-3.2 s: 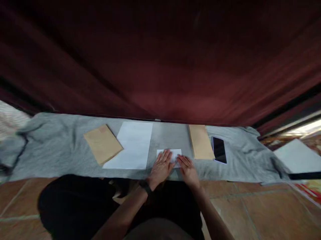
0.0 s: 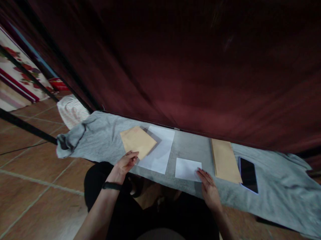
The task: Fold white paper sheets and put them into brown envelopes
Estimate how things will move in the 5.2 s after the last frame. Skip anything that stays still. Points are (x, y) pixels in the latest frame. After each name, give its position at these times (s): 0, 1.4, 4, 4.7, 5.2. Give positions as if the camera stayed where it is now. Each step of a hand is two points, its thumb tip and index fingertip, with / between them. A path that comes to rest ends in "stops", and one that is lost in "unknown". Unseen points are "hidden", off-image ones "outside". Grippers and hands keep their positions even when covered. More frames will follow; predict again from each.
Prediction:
brown envelope: (140, 143) (175, 161) (179, 173) (167, 163) (166, 163)
left hand: (139, 152)/(134, 154) (182, 182)/(180, 178) (172, 177)/(184, 162) (162, 172)/(167, 153) (161, 172)/(165, 153)
right hand: (204, 184)/(196, 172) (192, 171)/(188, 167) unknown

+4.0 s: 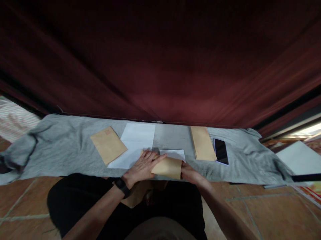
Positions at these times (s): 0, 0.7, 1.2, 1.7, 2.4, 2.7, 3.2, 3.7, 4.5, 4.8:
folded white paper: (172, 155) (175, 159) (178, 160) (184, 163) (185, 166) (186, 165) (187, 163) (199, 155) hidden hidden
brown envelope: (160, 166) (148, 160) (147, 159) (147, 160) (153, 162) (154, 162) (156, 162) (164, 153) (173, 147) (174, 150)
left hand: (155, 172)/(165, 155) (145, 169)/(147, 149) (144, 170)/(145, 150) (147, 171)/(145, 150) (154, 174)/(155, 150) (155, 173)/(156, 150) (156, 172)/(158, 151) (161, 159)/(159, 142) (175, 159)/(172, 156) (173, 163)/(170, 159)

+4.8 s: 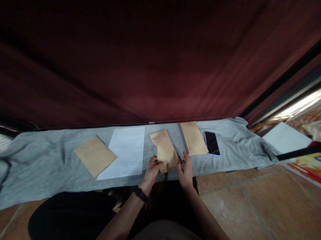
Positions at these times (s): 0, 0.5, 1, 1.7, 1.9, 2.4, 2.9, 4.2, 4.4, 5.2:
left hand: (165, 163)/(162, 160) (155, 138)/(154, 143) (154, 137)/(154, 138) (171, 148)/(172, 140) (170, 149)/(172, 141) (172, 159)/(175, 150) (174, 176)/(180, 164) (172, 183)/(179, 171) (172, 180)/(178, 170) (160, 172)/(164, 168)
right hand: (179, 163)/(181, 153) (168, 170)/(165, 160) (167, 169)/(164, 160) (168, 170)/(164, 160) (170, 170)/(165, 162) (174, 170)/(170, 167) (178, 164)/(173, 161) (160, 150)/(155, 144) (163, 157)/(156, 151) (172, 167)/(167, 164)

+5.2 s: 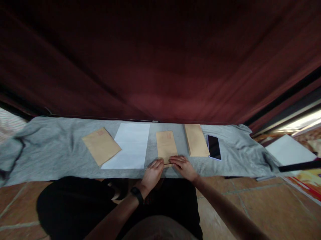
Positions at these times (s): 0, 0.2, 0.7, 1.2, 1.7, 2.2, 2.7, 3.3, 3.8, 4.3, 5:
left hand: (161, 168)/(166, 165) (161, 167)/(166, 164) (160, 168)/(166, 166) (162, 174)/(167, 165) (163, 170)/(167, 165) (166, 140)/(167, 133) (174, 153)/(179, 148) (171, 175)/(176, 162) (164, 178)/(166, 165) (164, 162)/(157, 152) (166, 152)/(167, 143)
right hand: (174, 165)/(169, 162) (173, 165)/(168, 161) (172, 178)/(169, 166) (178, 173)/(175, 162) (173, 170)/(170, 159) (172, 177)/(168, 166) (173, 177)/(168, 166) (174, 176)/(169, 167) (175, 173)/(174, 162) (169, 171)/(175, 160) (172, 163)/(169, 168)

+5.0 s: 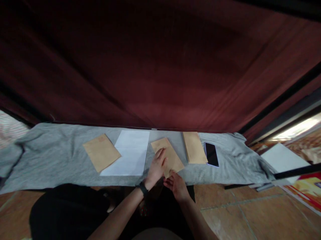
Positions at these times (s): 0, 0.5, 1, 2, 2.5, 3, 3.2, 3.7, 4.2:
brown envelope: (168, 157) (165, 160) (164, 159) (164, 158) (164, 159) (168, 156) (177, 152) (195, 145) (195, 146)
left hand: (166, 157)/(166, 149) (166, 150)/(167, 143) (175, 166)/(176, 156) (167, 195)/(172, 181) (160, 185)/(160, 172) (163, 174)/(162, 172) (178, 169)/(177, 170) (196, 159)/(194, 160) (192, 157)/(190, 157)
right hand: (171, 169)/(168, 174) (163, 172)/(161, 183) (163, 175)/(160, 186) (181, 172)/(179, 171) (177, 171)/(179, 171) unknown

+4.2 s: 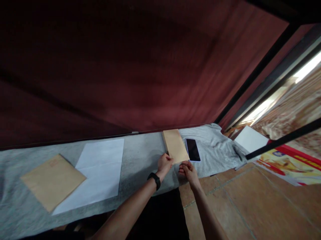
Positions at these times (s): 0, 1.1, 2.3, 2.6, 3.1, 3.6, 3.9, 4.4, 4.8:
white paper sheet: (96, 173) (93, 174) (136, 166) stops
left hand: (174, 159)/(172, 160) (109, 193)/(116, 184) (137, 172)/(136, 160) (134, 163)/(135, 153) (133, 152)/(129, 144) (123, 154)/(120, 147) (135, 175)/(137, 162) (129, 185)/(125, 172) (117, 190)/(113, 176)
right hand: (182, 165)/(183, 164) (147, 178)/(147, 176) (140, 165)/(139, 158) (132, 161)/(133, 153) (138, 149)/(140, 141) (145, 143)/(149, 137) (133, 170)/(134, 159) (144, 176)/(147, 162) (152, 177)/(155, 164)

